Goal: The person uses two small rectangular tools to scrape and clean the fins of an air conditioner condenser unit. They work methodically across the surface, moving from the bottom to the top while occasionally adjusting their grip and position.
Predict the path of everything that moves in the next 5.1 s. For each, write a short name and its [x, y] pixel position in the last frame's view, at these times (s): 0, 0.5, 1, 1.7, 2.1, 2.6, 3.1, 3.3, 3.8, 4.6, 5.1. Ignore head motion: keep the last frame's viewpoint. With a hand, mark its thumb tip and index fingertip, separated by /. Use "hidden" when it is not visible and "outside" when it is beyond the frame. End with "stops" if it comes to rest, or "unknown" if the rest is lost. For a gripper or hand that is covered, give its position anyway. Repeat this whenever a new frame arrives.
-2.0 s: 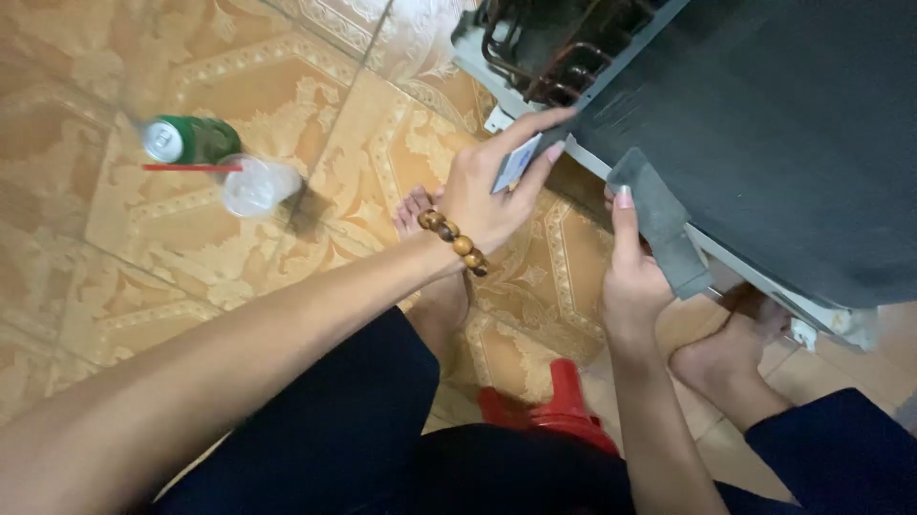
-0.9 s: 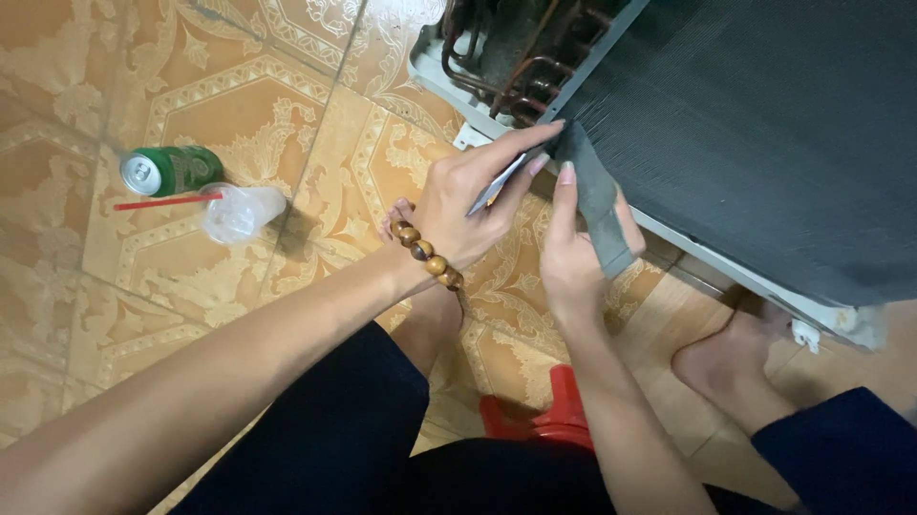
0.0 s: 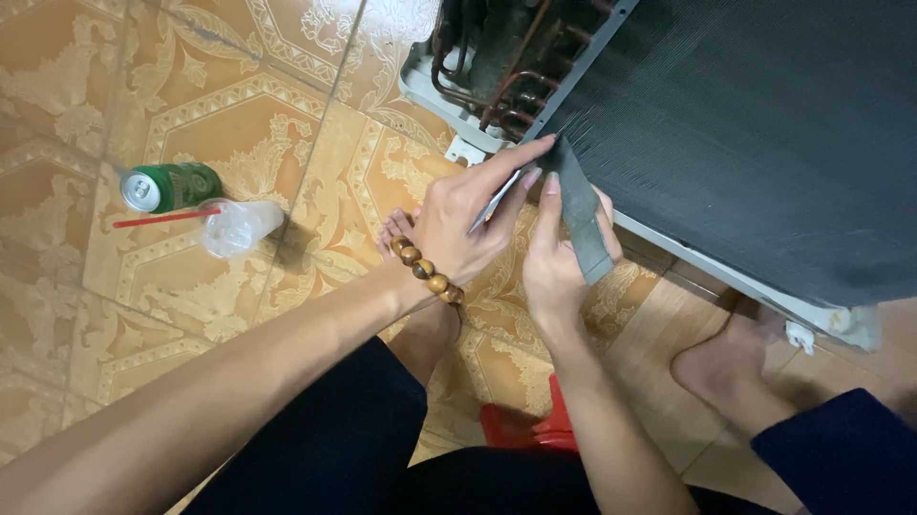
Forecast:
gray metal scraper with white and blue label: [506, 192] [508, 190] [517, 183] [523, 186] [522, 186] [520, 190] [496, 236] [479, 225] [490, 229] [487, 227] [484, 219]
plain gray metal scraper: [580, 210] [580, 210] [576, 207] [563, 207] [569, 212] [576, 221] [582, 255] [594, 259] [626, 269] [603, 240] [596, 230]
left hand: [529, 173]/[546, 142] [529, 170]/[547, 139] [530, 174]/[547, 135] [535, 176]/[558, 141] [532, 180]/[555, 147] [532, 184]/[555, 154] [502, 230]/[530, 195] [500, 213]/[506, 185] [508, 222]/[528, 188] [508, 213]/[529, 178] [502, 203]/[525, 162]
right hand: [549, 178]/[547, 180] [547, 178]/[547, 178] [544, 174]/[547, 173] [545, 177]/[539, 176] [546, 182]/[536, 184] [549, 187]/[541, 187] [551, 232]/[541, 238] [484, 332]/[482, 319] [595, 242]/[636, 204] [570, 201]/[605, 178] [568, 190]/[600, 165]

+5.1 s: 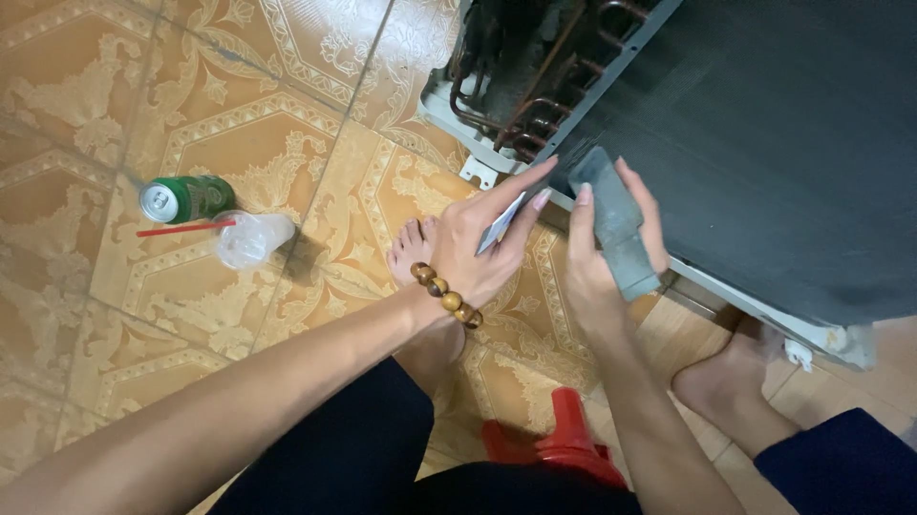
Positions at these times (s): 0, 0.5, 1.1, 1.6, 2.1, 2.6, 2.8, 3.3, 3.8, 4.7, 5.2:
gray metal scraper with white and blue label: [513, 213] [520, 209] [526, 204] [521, 204] [525, 206] [521, 207] [515, 207] [512, 197] [845, 505] hidden hidden
plain gray metal scraper: [616, 222] [611, 218] [607, 217] [600, 217] [602, 218] [601, 216] [594, 218] [695, 258] outside hidden hidden
left hand: [530, 198]/[552, 159] [540, 197]/[560, 161] [546, 189]/[565, 152] [544, 189]/[560, 149] [545, 192]/[562, 153] [542, 191]/[557, 153] [538, 193]/[554, 153] [542, 200]/[547, 184] outside [844, 302]/outside outside
right hand: [588, 187]/[620, 162] [579, 185]/[610, 160] [578, 179]/[607, 155] [583, 185]/[604, 159] [582, 181]/[608, 155] [581, 184]/[599, 158] [582, 184]/[601, 152] [651, 254]/[668, 216] outside unknown

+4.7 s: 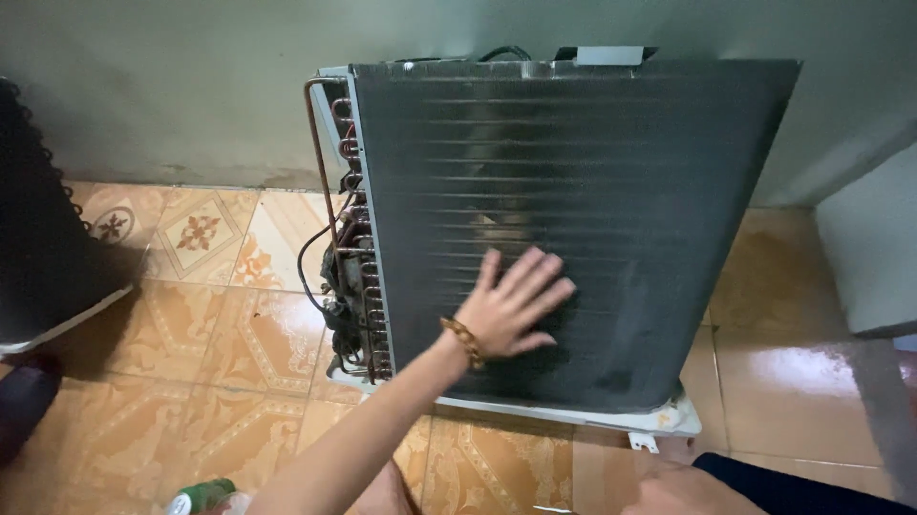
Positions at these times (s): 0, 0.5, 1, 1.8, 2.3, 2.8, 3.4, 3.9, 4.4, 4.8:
gray metal scraper with white and blue label: hidden hidden [600, 481] [622, 468] [616, 456] [542, 358] [556, 136] [494, 96] [467, 104] [483, 122]
plain gray metal scraper: hidden hidden hidden [695, 487] [690, 470] [656, 327] [781, 113] [679, 129] [651, 140] [615, 161]
left hand: [554, 337]/[571, 282] [502, 271]/[507, 218] [559, 313]/[544, 241] [515, 311]/[525, 297] [436, 290]/[444, 277] [549, 375]/[544, 344] [550, 153]/[544, 103] [504, 108]/[481, 84] [482, 96]/[467, 91] [492, 113]/[486, 100]

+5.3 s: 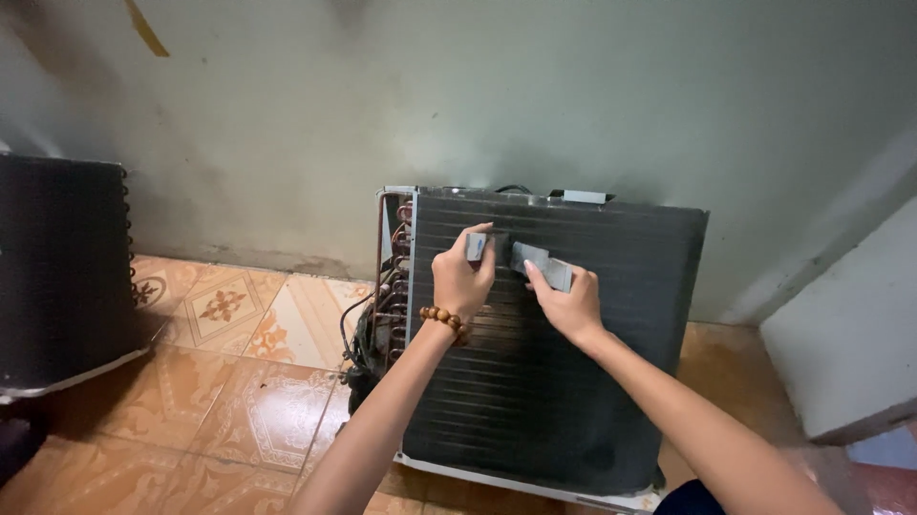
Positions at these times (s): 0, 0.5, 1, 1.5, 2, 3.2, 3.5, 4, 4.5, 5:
right hand: [525, 266]/[533, 285] [525, 257]/[528, 274] [521, 256]/[527, 270] [517, 259]/[524, 273] [516, 259]/[522, 267] [519, 255]/[533, 286] [520, 254]/[531, 288] [522, 255]/[525, 277] stops

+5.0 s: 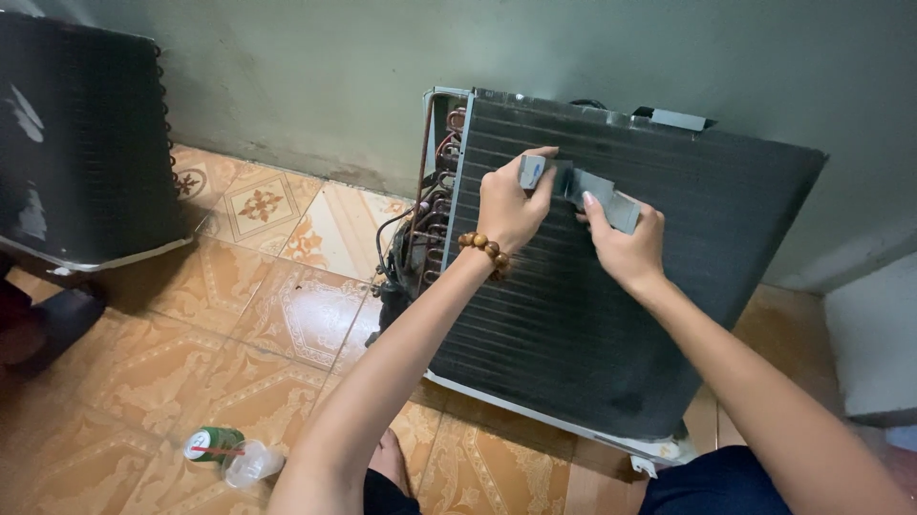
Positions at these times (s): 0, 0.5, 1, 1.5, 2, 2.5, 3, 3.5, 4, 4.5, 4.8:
right hand: [589, 193]/[587, 212] [586, 193]/[590, 220] [591, 192]/[591, 211] [586, 194]/[594, 219] [583, 192]/[592, 221] [587, 194]/[590, 218] [593, 198]/[595, 223] [593, 196]/[597, 224] [592, 201]/[601, 222] stops

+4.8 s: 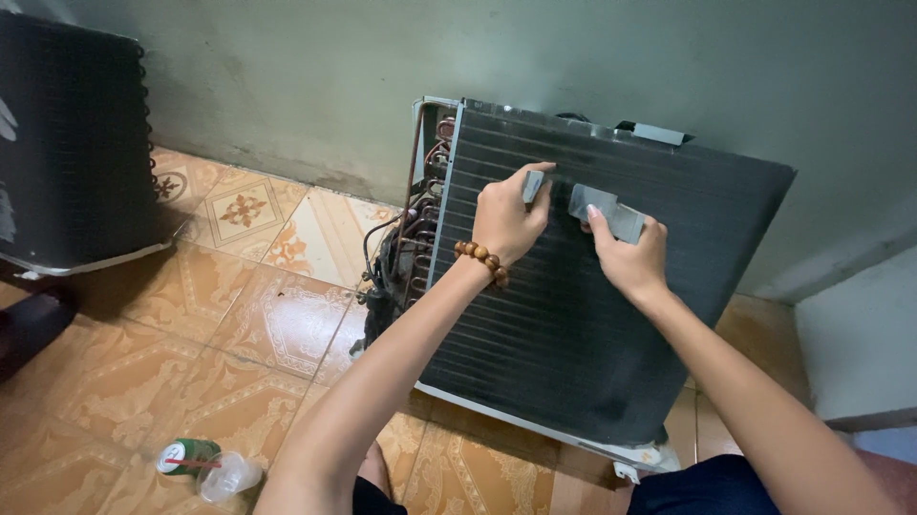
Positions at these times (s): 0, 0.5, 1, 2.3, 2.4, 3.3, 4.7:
gray metal scraper with white and blue label: [539, 185] [541, 184] [541, 184] [674, 480] outside outside [556, 214]
plain gray metal scraper: [606, 213] [611, 213] [617, 212] [619, 246] [630, 237] [650, 245] [683, 272]
left hand: [545, 185]/[550, 166] [551, 185]/[556, 165] [549, 184]/[555, 165] outside/[748, 497] outside outside [563, 215]/[563, 195]
right hand: [586, 204]/[594, 226] [591, 207]/[599, 227] [596, 209]/[603, 226] [612, 246]/[618, 246] [618, 240]/[629, 239] [637, 246]/[665, 254] [661, 261]/[666, 239]

